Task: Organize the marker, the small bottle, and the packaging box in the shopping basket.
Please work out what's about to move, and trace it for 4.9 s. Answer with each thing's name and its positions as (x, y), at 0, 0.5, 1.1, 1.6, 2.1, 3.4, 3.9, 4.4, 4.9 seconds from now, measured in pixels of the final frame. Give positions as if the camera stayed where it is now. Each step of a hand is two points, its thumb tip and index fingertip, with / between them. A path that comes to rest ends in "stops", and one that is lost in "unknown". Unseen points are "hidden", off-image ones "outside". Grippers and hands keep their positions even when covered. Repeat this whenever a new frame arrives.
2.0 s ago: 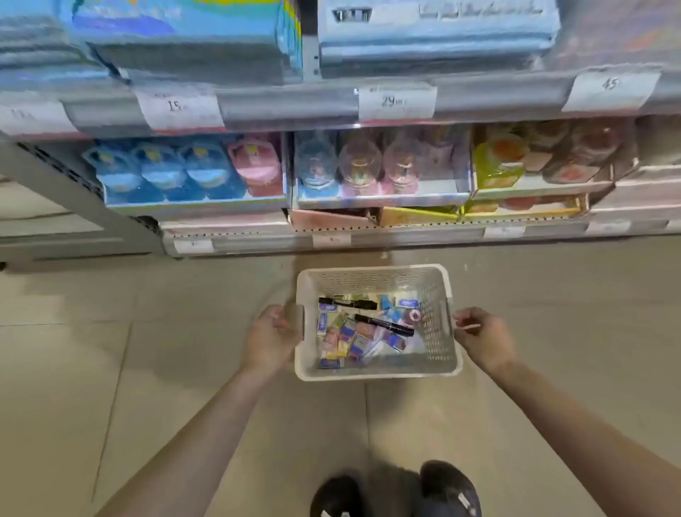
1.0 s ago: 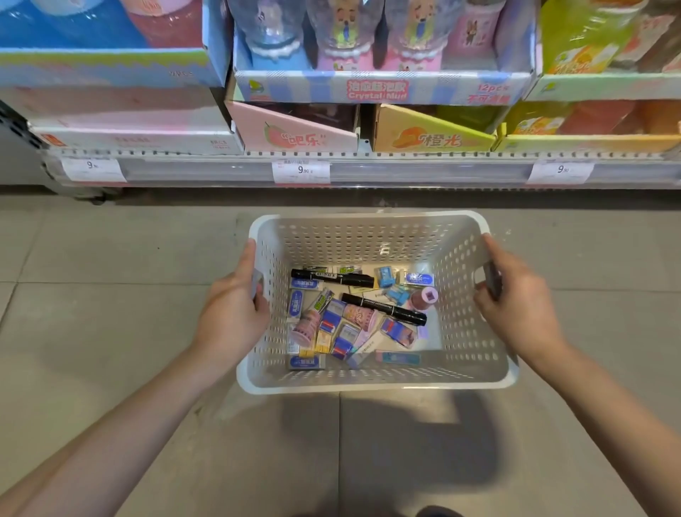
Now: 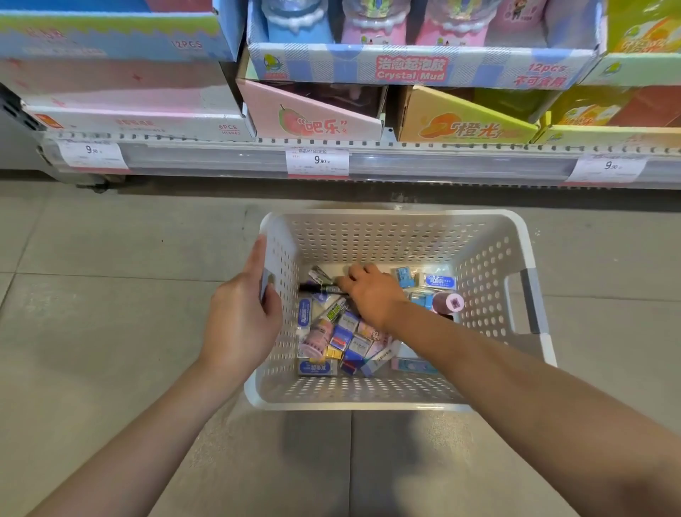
black marker with white logo: (328, 288) (318, 272) (334, 264) (330, 270) (331, 269) (342, 270) stops
black marker with thin lettering: (399, 321) (399, 321) (399, 321) (399, 321) (399, 321) (368, 289) (320, 291) (316, 307) (336, 340)
white eraser box with blue label: (313, 285) (313, 285) (313, 285) (313, 285) (313, 285) (313, 285) (313, 285) (310, 294) (318, 310)
blue and red eraser box: (344, 330) (342, 346) (342, 346) (342, 346) (342, 346) (342, 346) (342, 346) (342, 346) (369, 366)
right hand: (356, 295)/(337, 269) (347, 297)/(329, 262) (365, 278)/(351, 257) (368, 290)/(365, 286) (366, 282)/(356, 268) (366, 284)/(358, 267) (327, 297)/(314, 274) (326, 304)/(302, 283) (348, 338)/(326, 322)

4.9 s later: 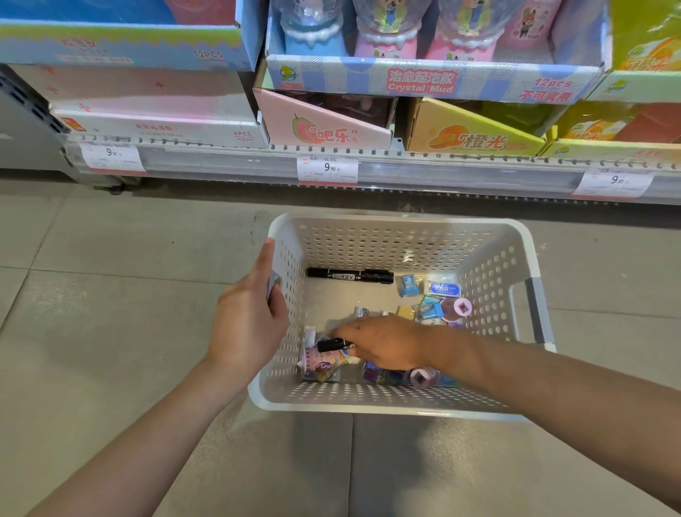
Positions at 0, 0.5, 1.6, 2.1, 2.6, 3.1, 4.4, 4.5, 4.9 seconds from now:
black marker with thin lettering: (340, 343) (333, 284) (348, 289) stops
small bottle with pink cap: (458, 308) (458, 308) hidden (459, 346) hidden hidden (406, 277) stops
white eraser box with blue label: (324, 313) (335, 334) stops
blue and red eraser box: (372, 371) (365, 354) stops
small blue sharpener: (410, 285) (410, 285) (410, 285) (410, 285) (403, 304) (406, 318) hidden hidden hidden
right hand: (352, 343)/(331, 328) (363, 294)/(344, 279) (422, 303)/(420, 272) (442, 335)/(420, 327) (416, 308)/(403, 287) (461, 353)/(410, 300) (391, 288)/(413, 269) (386, 295)/(415, 267) (384, 295)/(416, 271)

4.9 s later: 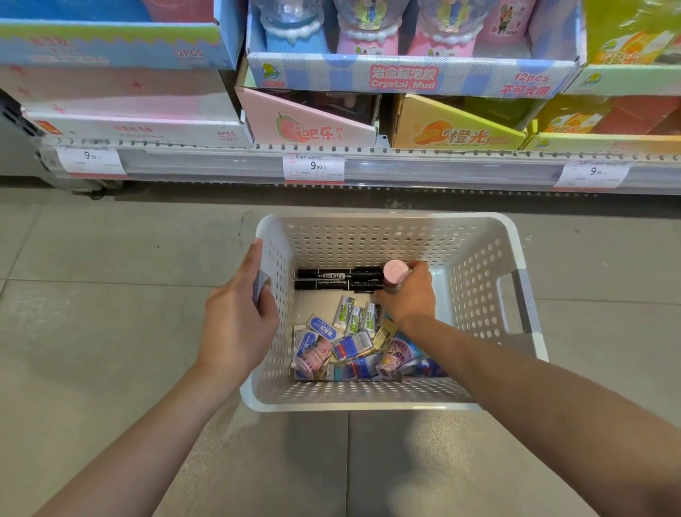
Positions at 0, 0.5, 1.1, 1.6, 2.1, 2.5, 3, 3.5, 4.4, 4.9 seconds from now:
small bottle with lilac cap: (314, 357) (314, 357) (341, 322) (428, 273) (420, 274) stops
small bottle with lilac cap: (395, 358) (395, 358) (395, 358) (395, 358) (395, 358) (393, 361) (402, 316) hidden hidden hidden
right hand: (375, 292)/(406, 267) (363, 314)/(357, 303) (335, 338)/(335, 316) (420, 277)/(431, 262) (407, 281)/(433, 262) (395, 358)/(374, 342) (384, 309)/(393, 306) (460, 279)/(458, 261) (441, 271)/(441, 266) (450, 278)/(440, 272)

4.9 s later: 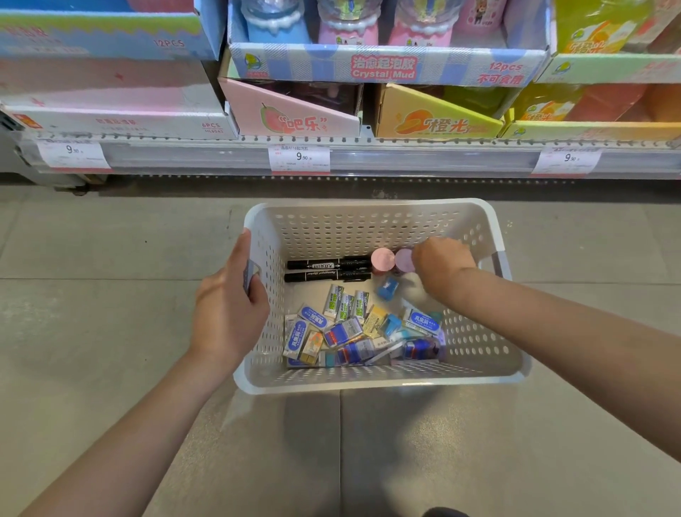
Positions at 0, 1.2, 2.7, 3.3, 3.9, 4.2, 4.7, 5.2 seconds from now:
white eraser box with blue label: (313, 317) (303, 301) (301, 284) stops
white eraser box with blue label: (297, 336) (297, 336) (292, 341) (319, 305) (305, 298) (302, 301) stops
white eraser box with blue label: (422, 321) (422, 321) (422, 321) (422, 321) (422, 321) (422, 321) (422, 321) (372, 304)
right hand: (434, 263)/(425, 258) (310, 302)/(313, 296) (300, 332)/(280, 324) (316, 290)/(322, 286) (327, 292)/(332, 296) (325, 294)/(333, 293) (371, 301)/(369, 301) (404, 298)/(398, 290)

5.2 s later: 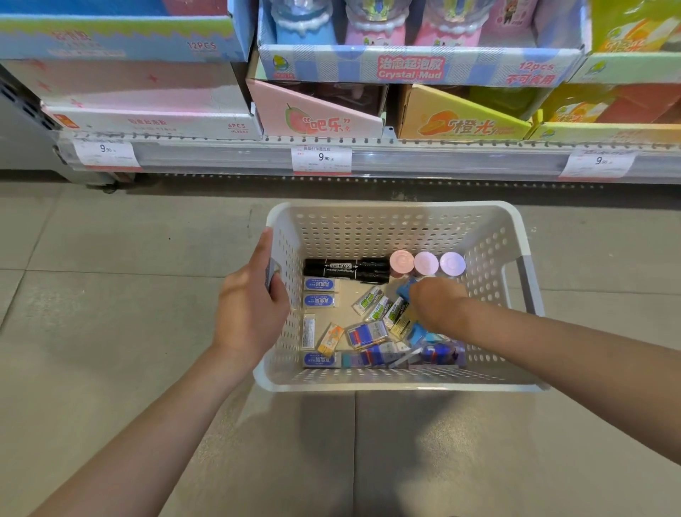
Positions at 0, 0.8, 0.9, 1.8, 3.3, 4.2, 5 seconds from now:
white eraser box with blue label: (392, 306) (323, 282) (322, 282) stops
white eraser box with blue label: (320, 359) (320, 359) (320, 359) (320, 359) (326, 306) (319, 295) (317, 295)
right hand: (423, 301)/(417, 293) (333, 285)/(339, 291) (330, 282)/(337, 289) (332, 291)/(335, 297) (322, 303)/(326, 305) (326, 301)/(342, 291) (340, 308)/(341, 298)

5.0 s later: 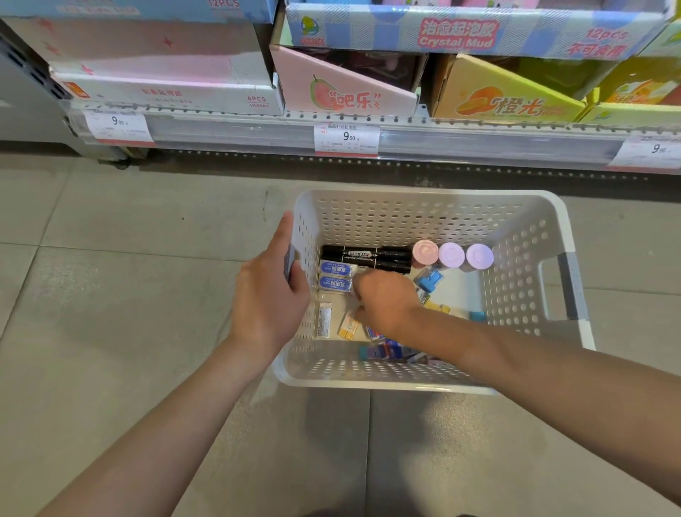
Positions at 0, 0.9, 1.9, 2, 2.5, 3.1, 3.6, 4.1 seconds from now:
small eraser box with green label: (323, 320) (324, 320) (334, 304) (333, 302) (332, 306) stops
small eraser box with green label: hidden (393, 285) (393, 285) (393, 285) hidden hidden hidden (369, 289)
right hand: (358, 298)/(360, 288) (341, 313)/(323, 310) (343, 304)/(347, 306) (347, 304)/(357, 303) (345, 311)/(356, 309) (395, 292)/(378, 280) (395, 292)/(373, 281) (361, 292)/(371, 294)

